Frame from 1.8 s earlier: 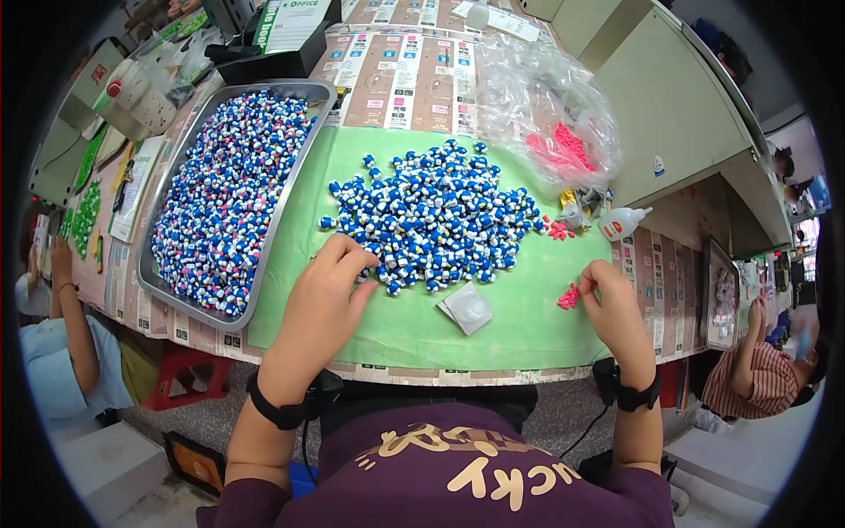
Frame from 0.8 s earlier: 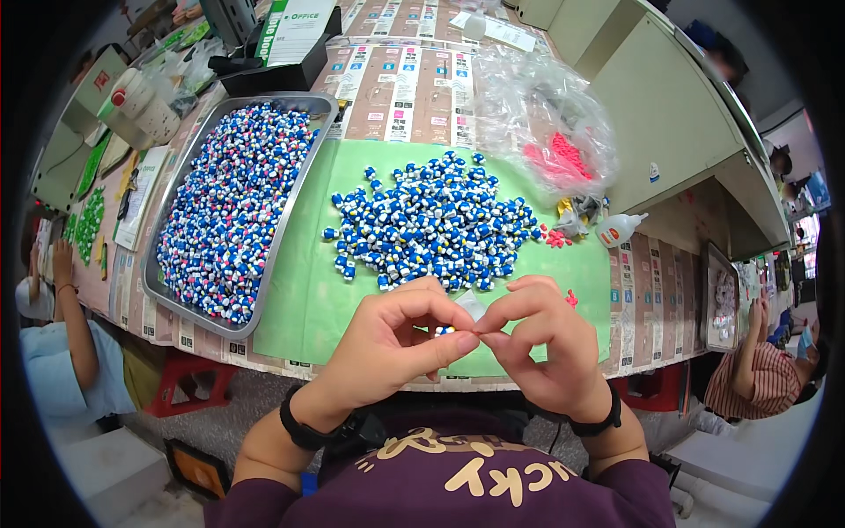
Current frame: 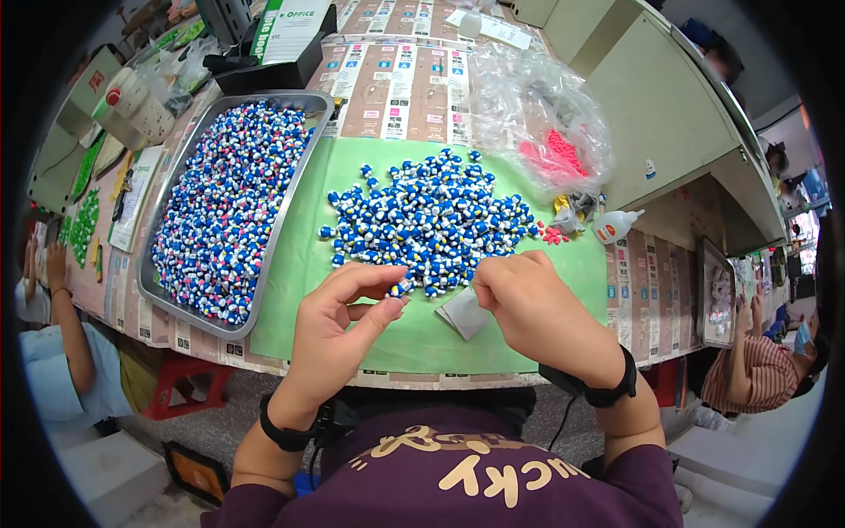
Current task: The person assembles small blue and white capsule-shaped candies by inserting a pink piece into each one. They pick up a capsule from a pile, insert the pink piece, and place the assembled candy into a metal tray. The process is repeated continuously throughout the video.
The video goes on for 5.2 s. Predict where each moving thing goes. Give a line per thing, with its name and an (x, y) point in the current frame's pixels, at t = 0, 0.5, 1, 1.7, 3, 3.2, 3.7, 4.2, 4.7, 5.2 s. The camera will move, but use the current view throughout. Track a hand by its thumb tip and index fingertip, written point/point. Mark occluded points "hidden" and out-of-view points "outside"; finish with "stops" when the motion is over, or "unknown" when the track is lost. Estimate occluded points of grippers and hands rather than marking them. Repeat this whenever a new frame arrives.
blue and white capsule candy: (397, 290) (449, 296) (449, 331) hidden hidden hidden hidden hidden hidden hidden
blue and white capsule candy: hidden hidden hidden hidden hidden hidden (425, 295) (420, 292) (452, 298) (282, 278)
small pink piece: hidden hidden hidden hidden (474, 337) (468, 340) (485, 302) (476, 298) hidden hidden
left hand: (401, 306)/(405, 273) (441, 316)/(437, 287) (426, 333)/(425, 322) (358, 295)/(362, 277) (464, 339)/(470, 335) (459, 340)/(467, 336) (413, 303)/(427, 285) (414, 311)/(416, 279) (447, 320)/(446, 292) (277, 285)/(266, 284)
right hand: (503, 296)/(490, 299) (479, 309)/(497, 311) (481, 318)/(511, 293) (569, 277)/(574, 273) (497, 337)/(493, 344) (486, 344)/(495, 345) (500, 306)/(496, 301) (488, 300)/(501, 289) (466, 309)/(489, 301) (563, 281)/(580, 276)

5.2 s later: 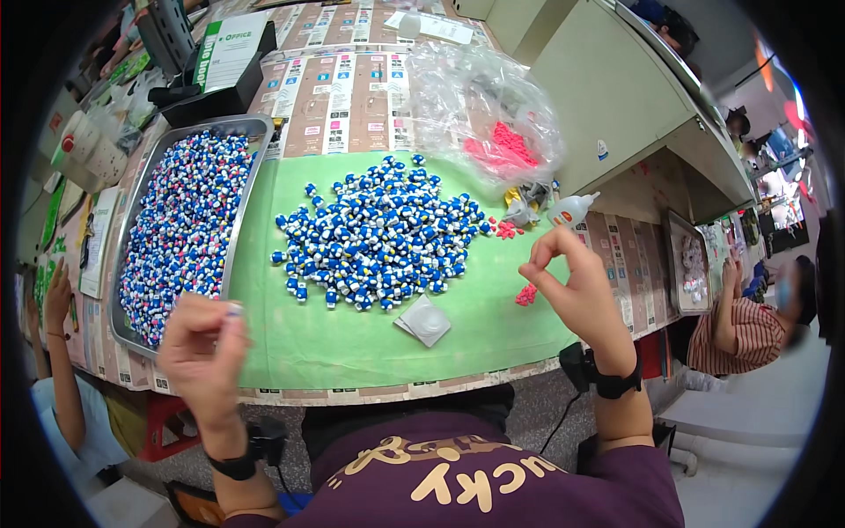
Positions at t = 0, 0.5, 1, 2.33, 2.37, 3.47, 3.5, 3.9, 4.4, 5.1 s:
blue and white capsule candy: (301, 294) (301, 294) (304, 298) (371, 313) (373, 313) (407, 319) (406, 320) (215, 308) hidden hidden
left hand: (232, 319)/(221, 320) (248, 297)/(241, 282) (308, 305)/(301, 291) (393, 333)/(401, 309) (382, 331)/(390, 304) (403, 341)/(400, 317) (403, 343)/(400, 320) (218, 312)/(208, 309) (295, 298)/(285, 279) (325, 310)/(334, 289)
right hand: (520, 276)/(537, 269) (527, 294)/(527, 297) (525, 296)/(525, 294) (454, 304)/(467, 298) (453, 305)/(464, 299) (415, 330)/(448, 327) (413, 330)/(446, 325) (529, 276)/(542, 271) (527, 293)/(528, 295) (508, 302)/(503, 299)

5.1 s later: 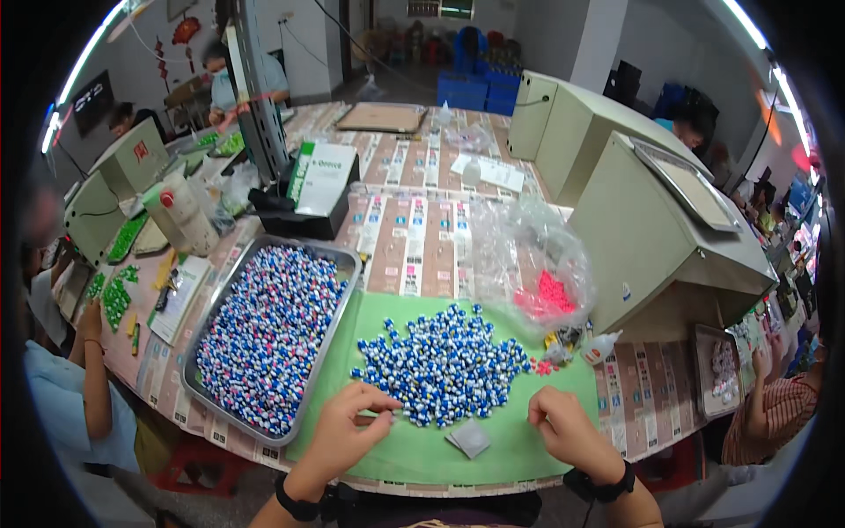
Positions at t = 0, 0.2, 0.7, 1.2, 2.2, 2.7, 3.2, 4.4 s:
blue and white capsule candy: (395, 413) (453, 428) (469, 427) (461, 425) (443, 420) (460, 421) (277, 383) hidden
left hand: (392, 418)/(402, 404) (439, 424)/(452, 413) (462, 417)/(473, 407) (472, 441)/(479, 439) (436, 434)/(436, 412) (458, 438)/(454, 420) (279, 384)/(273, 380) (338, 388)/(336, 375)
right hand: (538, 424)/(534, 421) (495, 432)/(497, 431) (471, 417)/(482, 421) (476, 445)/(480, 450) (479, 427)/(499, 427) (466, 428)/(490, 433) (576, 399)/(582, 396) (542, 411)/(542, 404)

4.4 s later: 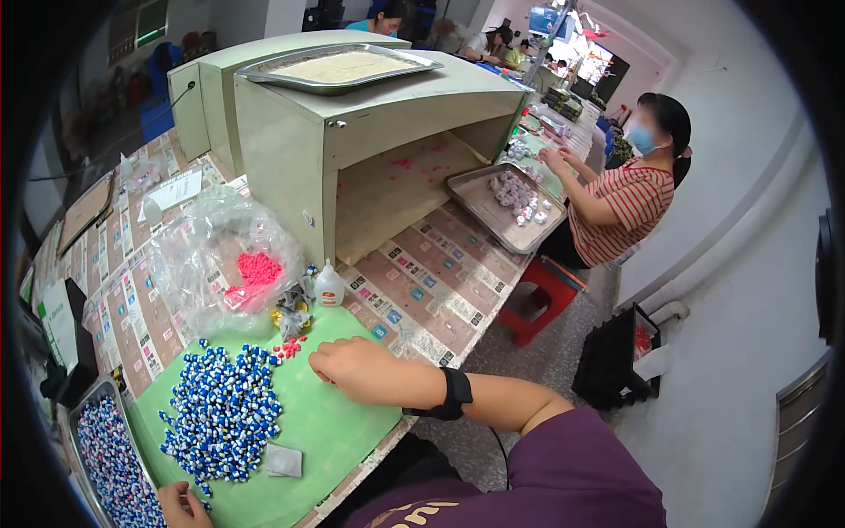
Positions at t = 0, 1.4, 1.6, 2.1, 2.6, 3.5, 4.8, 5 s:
small pink piece: hidden hidden hidden hidden (284, 450) (238, 485) hidden hidden
left hand: (194, 492)/(185, 482) (249, 482)/(254, 477) (252, 489)/(255, 485) (278, 489)/(276, 476) (245, 496)/(229, 470) (233, 486)/(230, 468) (221, 493)/(209, 485) (230, 490)/(219, 484)
right hand: (338, 377)/(330, 373) (258, 494)/(259, 497) (259, 497)/(253, 497) (285, 482)/(278, 480) (291, 436)/(280, 438) (250, 480)/(251, 482) (340, 361)/(338, 357) (337, 362)/(335, 360)

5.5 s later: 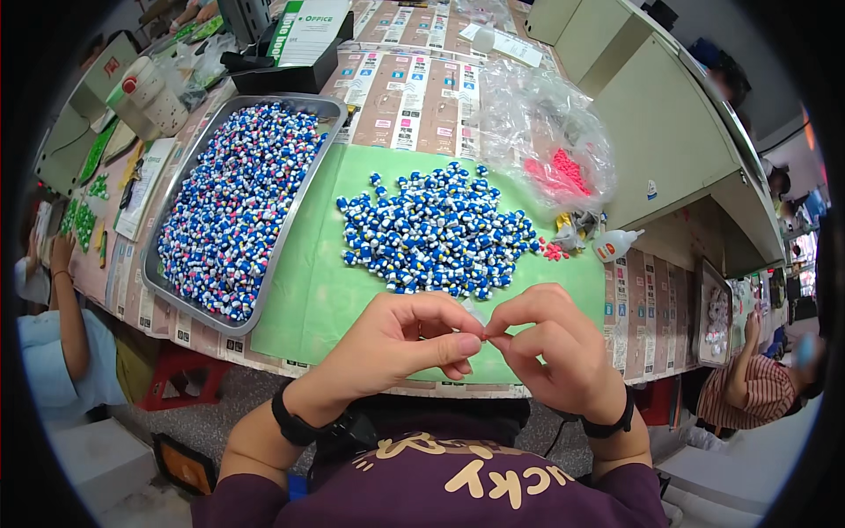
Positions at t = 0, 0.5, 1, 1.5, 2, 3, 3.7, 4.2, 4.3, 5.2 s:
blue and white capsule candy: (373, 290) (390, 292) (410, 294) (457, 304) (456, 324) hidden hidden hidden hidden hidden
blue and white capsule candy: hidden hidden hidden hidden hidden (343, 265) hidden hidden hidden (440, 306)
small pink piece: (483, 337) (480, 339) (480, 316) (471, 311) hidden hidden hidden hidden hidden hidden
small pink piece: hidden hidden hidden hidden hidden hidden (486, 334) (471, 339) (485, 317) (480, 318)
left hand: (469, 341)/(478, 336) (464, 342)/(472, 333) (410, 309)/(417, 278) (451, 321)/(449, 291) (446, 338)/(450, 326) (345, 276)/(348, 261) (476, 343)/(480, 331) (457, 343)/(462, 329) (445, 331)/(451, 317) (428, 313)/(443, 287)
right hand: (499, 342)/(518, 348) (490, 337)/(518, 337) (498, 314)/(497, 312) (481, 314)/(519, 324) (472, 322)/(505, 314) (563, 308)/(563, 304) (498, 337)/(523, 348) (490, 336)/(512, 336) (496, 321)/(518, 318) (487, 321)/(524, 326)

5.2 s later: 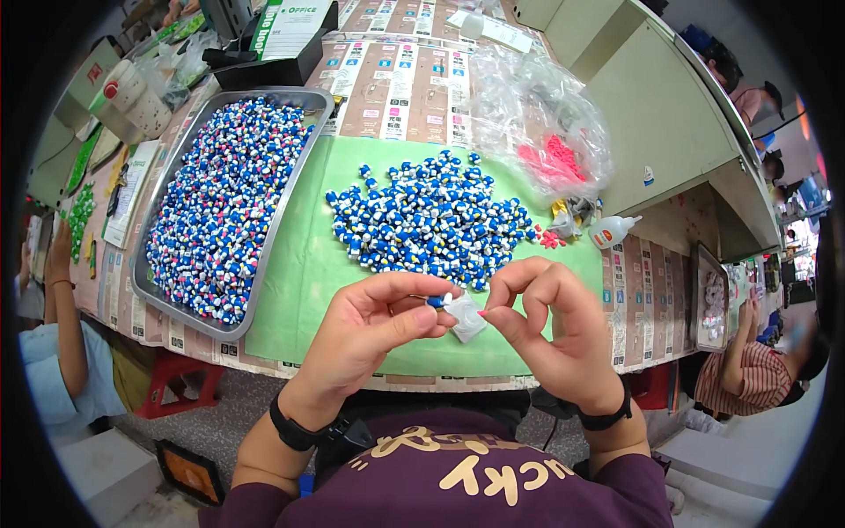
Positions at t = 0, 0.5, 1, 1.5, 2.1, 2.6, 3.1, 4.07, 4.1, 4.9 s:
blue and white capsule candy: (438, 301) (443, 304) (436, 331) hidden hidden hidden hidden hidden hidden hidden
blue and white capsule candy: hidden hidden hidden hidden hidden hidden hidden (422, 307) (423, 307) (456, 322)
small pink piece: (481, 313) (449, 315) hidden hidden hidden hidden hidden hidden hidden hidden
left hand: (427, 309)/(440, 281) (429, 309)/(441, 288) (420, 335)/(424, 309) (243, 237)/(235, 220) (353, 254)/(351, 242) (426, 306)/(431, 306) (451, 331)/(452, 339) (417, 322)/(423, 285) (418, 321)/(424, 283) (448, 337)/(455, 312)
right hand: (488, 316)/(527, 321) (462, 319)/(487, 334) (489, 315)/(531, 308) (568, 300)/(571, 298) (548, 307)/(550, 305) (476, 344)/(474, 340) (474, 356)/(480, 348) (490, 306)/(493, 303) (491, 305)/(494, 303) (466, 321)/(509, 322)

